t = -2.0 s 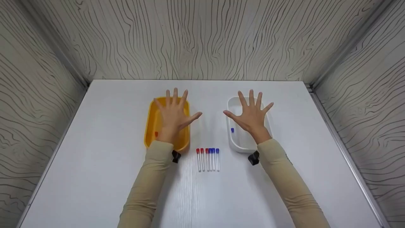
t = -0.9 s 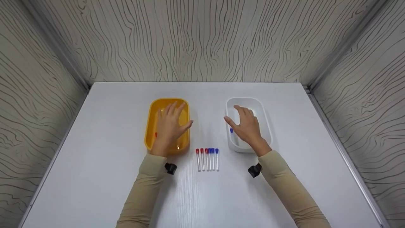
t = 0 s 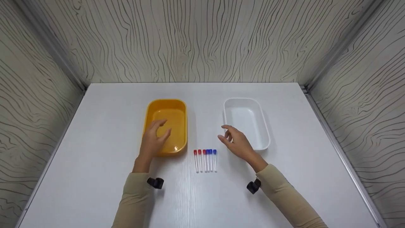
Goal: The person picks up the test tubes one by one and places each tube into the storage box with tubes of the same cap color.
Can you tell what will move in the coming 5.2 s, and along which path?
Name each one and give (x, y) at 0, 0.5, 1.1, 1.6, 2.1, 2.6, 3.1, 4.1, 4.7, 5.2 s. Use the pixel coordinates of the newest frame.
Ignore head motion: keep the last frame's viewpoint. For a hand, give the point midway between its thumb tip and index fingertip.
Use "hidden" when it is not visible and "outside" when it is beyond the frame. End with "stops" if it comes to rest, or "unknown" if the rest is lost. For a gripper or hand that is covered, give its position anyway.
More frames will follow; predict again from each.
red-capped test tube: (205, 161) (205, 161) (205, 161) (205, 161) (205, 160) (204, 159) (204, 157) (194, 144) (183, 137) (174, 136)
left hand: (175, 130) (160, 139) (155, 144) stops
right hand: (225, 137) (217, 151) (209, 166) (209, 166) (208, 166) (208, 165) (208, 162) (197, 150) (187, 143) (177, 142)

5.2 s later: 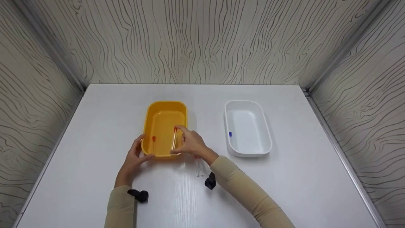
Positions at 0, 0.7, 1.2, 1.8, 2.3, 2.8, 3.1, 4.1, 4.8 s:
red-capped test tube: (174, 139) (164, 138) (163, 142) (164, 143) stops
right hand: (177, 145) (167, 143) (167, 147) (168, 148) (166, 146) (168, 144) (174, 146) (196, 155) (202, 167)

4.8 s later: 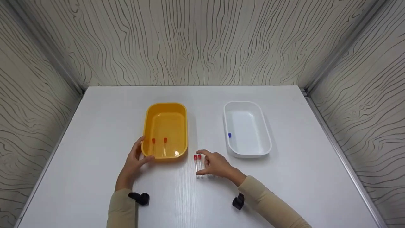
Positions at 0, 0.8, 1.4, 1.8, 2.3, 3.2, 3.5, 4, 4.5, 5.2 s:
red-capped test tube: (201, 165) (200, 166) (201, 165) (197, 162) (191, 155) (179, 143) (174, 141) (167, 140) (162, 141) (159, 144)
right hand: (201, 169) (205, 172) (205, 171) (201, 168) (195, 161) (183, 149) (178, 147) (171, 145) (166, 146) (163, 148)

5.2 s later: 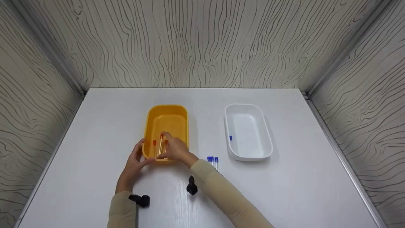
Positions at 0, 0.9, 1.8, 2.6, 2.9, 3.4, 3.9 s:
right hand: (164, 150) (166, 151) (169, 148) (185, 158) (192, 163) (198, 173) (202, 175)

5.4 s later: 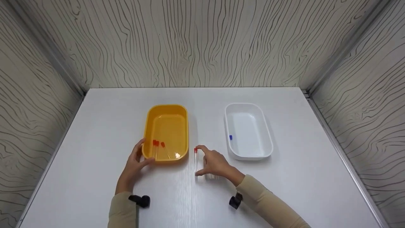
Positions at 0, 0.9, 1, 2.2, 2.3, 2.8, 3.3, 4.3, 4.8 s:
red-capped test tube: (196, 161) (188, 145) (187, 144) (170, 142) (169, 141) (163, 143) (162, 145) (161, 150) (161, 150)
right hand: (200, 166) (193, 151) (192, 150) (174, 147) (173, 146) (168, 147) (166, 151) (165, 149) (171, 152)

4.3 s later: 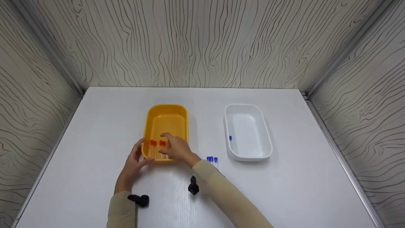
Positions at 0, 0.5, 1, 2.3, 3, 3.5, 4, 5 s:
left hand: (155, 152) (155, 152) (154, 152) (152, 150) (143, 150) (166, 156) (203, 172) (215, 174)
right hand: (165, 149) (170, 152) (188, 153) (255, 150) (276, 152) (270, 153) stops

